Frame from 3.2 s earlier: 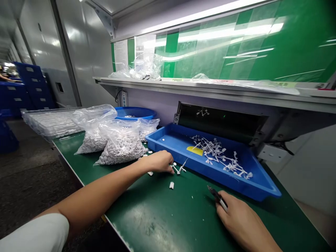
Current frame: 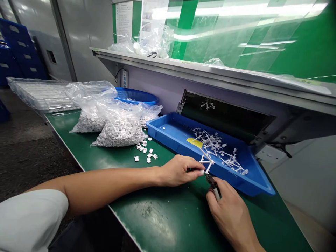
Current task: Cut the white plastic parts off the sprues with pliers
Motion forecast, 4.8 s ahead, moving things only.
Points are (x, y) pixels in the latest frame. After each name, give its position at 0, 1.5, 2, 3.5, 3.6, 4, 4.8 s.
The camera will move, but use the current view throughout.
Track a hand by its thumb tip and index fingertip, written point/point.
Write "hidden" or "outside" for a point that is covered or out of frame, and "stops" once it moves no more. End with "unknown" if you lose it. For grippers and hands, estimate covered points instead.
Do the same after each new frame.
cutting pliers: (214, 186) (218, 188) (205, 199) hidden (294, 191) (211, 197) (207, 192)
white plastic sprue: (207, 162) (185, 170) (185, 170) hidden hidden hidden hidden
white plastic sprue: hidden hidden hidden (217, 123) (211, 135) (201, 169) (205, 169)
left hand: (203, 174)/(207, 172) (169, 108)/(161, 111) (200, 165)/(199, 166) (209, 125)/(214, 129) (203, 145)/(208, 145) (203, 184)/(203, 186) (195, 181)/(201, 184)
right hand: (213, 189)/(209, 182) (215, 189)/(212, 183) (210, 204)/(202, 198) unknown

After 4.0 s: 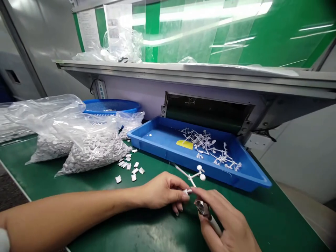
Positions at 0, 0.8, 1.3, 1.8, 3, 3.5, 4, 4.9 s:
cutting pliers: (207, 213) (204, 202) (201, 205) (210, 196) (207, 200) (214, 187) (216, 189) (211, 192)
white plastic sprue: (192, 177) (197, 176) (187, 178) (179, 181) (205, 198) (201, 203) (201, 203) (196, 165)
left hand: (195, 197)/(197, 198) (187, 195)/(194, 195) (187, 198)/(192, 198) (172, 176)/(167, 172) (193, 186)/(190, 184) (190, 175)/(187, 174) (108, 116)/(115, 116) (198, 177)/(196, 179)
right hand: (205, 214)/(193, 188) (205, 207)/(202, 200) (204, 211)/(200, 210) (213, 201)/(211, 206) (203, 201)/(200, 190) (214, 193)/(214, 197) (214, 194)/(212, 191) (211, 197)/(205, 189)

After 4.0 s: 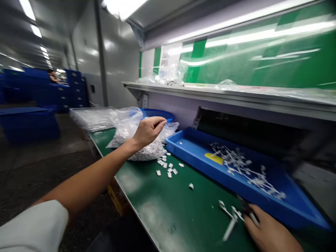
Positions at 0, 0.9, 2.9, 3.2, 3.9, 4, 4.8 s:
cutting pliers: (249, 211) (243, 209) (327, 247) (311, 234) (269, 202) (267, 202) (244, 211)
white plastic sprue: (231, 218) (228, 179) hidden hidden hidden hidden hidden
white plastic sprue: hidden hidden hidden (225, 144) (245, 193) (244, 194) (240, 186)
left hand: (168, 126)/(170, 126) (232, 187)/(229, 190) (226, 157)/(227, 154) (227, 145)/(225, 145) (236, 196)/(236, 193) (237, 210)/(234, 206) (233, 200)/(235, 203)
right hand: (246, 214)/(244, 212) (243, 212)/(236, 204) outside unknown

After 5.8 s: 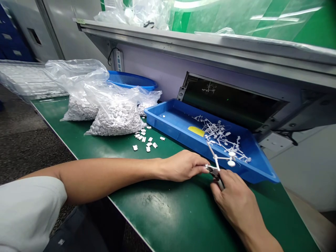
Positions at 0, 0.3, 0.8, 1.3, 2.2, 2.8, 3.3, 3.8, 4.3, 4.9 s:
cutting pliers: (217, 177) (212, 180) (231, 178) (224, 177) (221, 182) (221, 179) (220, 179) (220, 178) (222, 172) (223, 177)
white plastic sprue: (218, 157) (205, 161) (191, 167) (199, 164) (217, 178) (218, 178) (220, 175) (220, 174) (207, 187) (207, 187)
left hand: (209, 171)/(210, 174) (201, 170)/(196, 174) (189, 159)/(190, 156) (200, 162)/(203, 162) (213, 166)/(213, 165) (213, 163)/(212, 162) (212, 161)/(210, 161) (211, 161)/(209, 161) (209, 159)/(206, 159) (167, 128)/(169, 125)
right hand: (217, 182)/(214, 177) (213, 183)/(213, 188) (232, 182)/(231, 187) (226, 183)/(222, 183) (218, 182)/(213, 174) (216, 180)/(212, 172) (216, 178)/(214, 170) (216, 178)/(215, 170) (220, 175)/(218, 181) (220, 180)/(218, 181)

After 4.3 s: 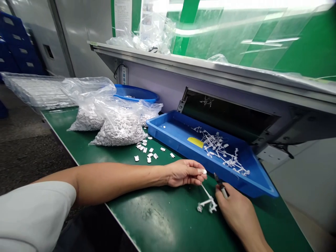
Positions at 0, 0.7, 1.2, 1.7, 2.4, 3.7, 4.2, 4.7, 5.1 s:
cutting pliers: (221, 186) (222, 191) (219, 190) (222, 193) (212, 193) hidden hidden (270, 194) (230, 191)
white plastic sprue: (208, 201) (208, 201) (207, 191) (202, 165) (203, 170) hidden hidden hidden hidden
white plastic sprue: hidden hidden hidden hidden (206, 102) (206, 102) (209, 102) (211, 103) (222, 170)
left hand: (208, 173)/(205, 173) (169, 143)/(170, 140) (202, 193)/(203, 192) (207, 186)/(204, 180) (206, 190)/(206, 184) (180, 125)/(178, 122) unknown
right hand: (219, 189)/(218, 195) (220, 194)/(218, 195) (214, 190)/(212, 189) (218, 193)/(215, 188) (210, 198)/(207, 194) unknown

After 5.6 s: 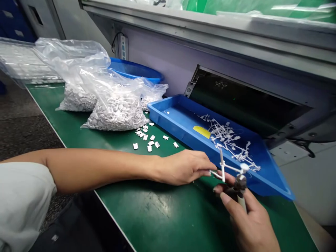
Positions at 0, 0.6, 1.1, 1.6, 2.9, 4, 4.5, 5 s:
cutting pliers: (240, 192) (224, 193) (221, 194) (230, 192) (248, 200) (226, 193) hidden hidden
white plastic sprue: (226, 168) (229, 170) (228, 173) (205, 170) (226, 174) (228, 169) (205, 172) (205, 172)
left hand: (211, 175)/(219, 173) (212, 180)/(218, 180) (210, 184)/(218, 183) (199, 183)/(197, 176) (228, 190)/(225, 188) (222, 185)/(222, 182) (177, 92)/(177, 93) (185, 87)/(184, 84)
right hand: (223, 192)/(221, 177) (221, 196)/(219, 188) (219, 197)/(218, 194) (228, 194)/(232, 206) (233, 191)/(228, 185) (222, 194)/(219, 193) unknown

